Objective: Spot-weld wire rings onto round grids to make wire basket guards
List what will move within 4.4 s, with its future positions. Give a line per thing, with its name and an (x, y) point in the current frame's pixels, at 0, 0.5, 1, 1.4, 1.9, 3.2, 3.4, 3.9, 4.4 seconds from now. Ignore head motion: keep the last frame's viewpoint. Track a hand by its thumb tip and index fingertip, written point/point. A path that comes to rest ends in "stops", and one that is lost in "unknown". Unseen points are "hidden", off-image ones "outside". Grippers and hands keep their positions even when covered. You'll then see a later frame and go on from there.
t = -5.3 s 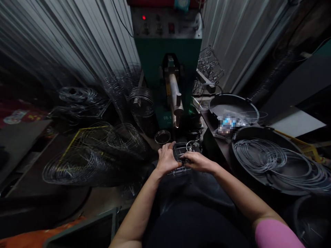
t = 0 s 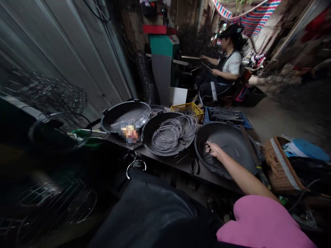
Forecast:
round wire basket: (59, 205) (59, 205) (59, 205) (59, 205) (59, 205) (69, 225) (68, 222) (58, 224) (69, 219)
bunch of short wire pieces: hidden (204, 147) (190, 149) (132, 178) (133, 175) (128, 179) (126, 179) (117, 185) (69, 214)

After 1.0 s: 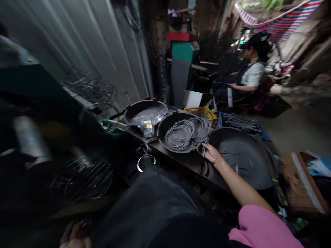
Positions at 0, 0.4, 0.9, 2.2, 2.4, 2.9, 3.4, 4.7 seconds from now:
round wire basket: (85, 179) (85, 179) (85, 179) (96, 193) (97, 191) (90, 191) (97, 189) (99, 185)
bunch of short wire pieces: (202, 149) (148, 165) (148, 164) (145, 166) (143, 165) (136, 169) (102, 182) (96, 187)
left hand: (79, 224)/(75, 222) (73, 227)/(66, 227) (75, 208)/(64, 210) (92, 207)/(55, 206) (93, 206)/(57, 202) (88, 204)/(50, 198) (94, 200)/(65, 189) (85, 198)/(66, 181)
right hand: (201, 144)/(202, 144) (146, 166)/(146, 165) (145, 156)/(147, 157) (139, 160)/(143, 160) (137, 159)/(141, 159) (133, 173)/(132, 173) (101, 187)/(101, 185) (97, 189)/(87, 194)

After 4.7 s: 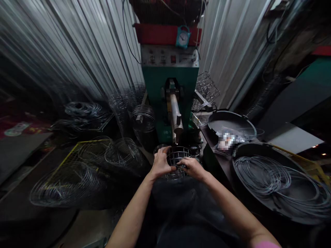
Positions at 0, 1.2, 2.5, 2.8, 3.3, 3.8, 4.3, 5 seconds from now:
round wire basket: (177, 162) (174, 149) (174, 161) (178, 165) (179, 166) (176, 159) (175, 155) (174, 147)
bunch of short wire pieces: (182, 165) (197, 164) (195, 168) (186, 162) (186, 169) (182, 162) (180, 154) (196, 166)
left hand: (173, 166)/(172, 147) (174, 148)/(167, 134) (172, 168)/(163, 150) (178, 173)/(173, 152) (177, 172)/(172, 152) (173, 164)/(170, 145) (173, 156)/(168, 140) (174, 147)/(165, 134)
right hand: (181, 167)/(176, 165) (197, 160)/(195, 160) (194, 174)/(190, 169) (185, 167)/(182, 163) (184, 173)/(179, 169) (181, 163)/(177, 161) (178, 155)/(175, 153) (193, 162)/(194, 162)

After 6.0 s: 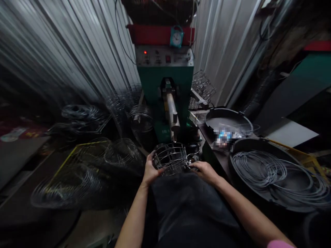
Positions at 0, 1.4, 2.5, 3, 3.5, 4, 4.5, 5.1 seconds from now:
round wire basket: (171, 159) (174, 154) (173, 146) (171, 149) (169, 161) (176, 162) stops
bunch of short wire pieces: (192, 166) (179, 154) (201, 171) (202, 166) (202, 170) (189, 163) (185, 162) (181, 165)
left hand: (166, 167)/(155, 151) (172, 156)/(169, 140) (172, 144)/(165, 132) (166, 153)/(156, 143) (169, 170)/(161, 152) (176, 170)/(170, 150) (176, 171)/(172, 153) (173, 168)/(169, 148)
right hand: (191, 170)/(187, 169) (180, 157)/(173, 155) (199, 173)/(200, 170) (201, 161)/(202, 161) (200, 169)/(200, 168) (188, 165)/(185, 163) (184, 168)/(183, 164) (179, 171)/(174, 163)

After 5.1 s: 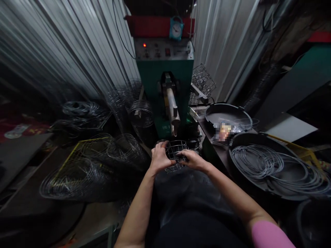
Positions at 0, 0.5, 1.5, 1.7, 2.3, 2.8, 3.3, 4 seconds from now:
round wire basket: (176, 156) (176, 152) (175, 146) (173, 142) (174, 140) (171, 139) (173, 146) (175, 143)
bunch of short wire pieces: (182, 157) (181, 155) (179, 146) (179, 140) (199, 164) (202, 162) (202, 169) hidden
left hand: (174, 160)/(169, 141) (172, 157)/(169, 139) (173, 147)/(169, 132) (172, 144)/(168, 130) (173, 138)/(166, 126) (168, 145)/(158, 137) (170, 152)/(160, 142) (161, 137)/(163, 137)
right hand: (180, 162)/(175, 156) (179, 157)/(175, 155) (178, 147)/(174, 146) (180, 144)/(174, 141) (194, 161)/(195, 160) (201, 157)/(202, 156) (200, 164)/(200, 163) (186, 134)/(184, 133)

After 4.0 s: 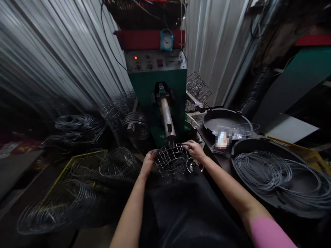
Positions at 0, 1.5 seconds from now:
round wire basket: (172, 158) (104, 240)
left hand: (156, 153)/(159, 151) (87, 246)/(96, 236)
right hand: (184, 147)/(181, 146) (154, 160)/(159, 163)

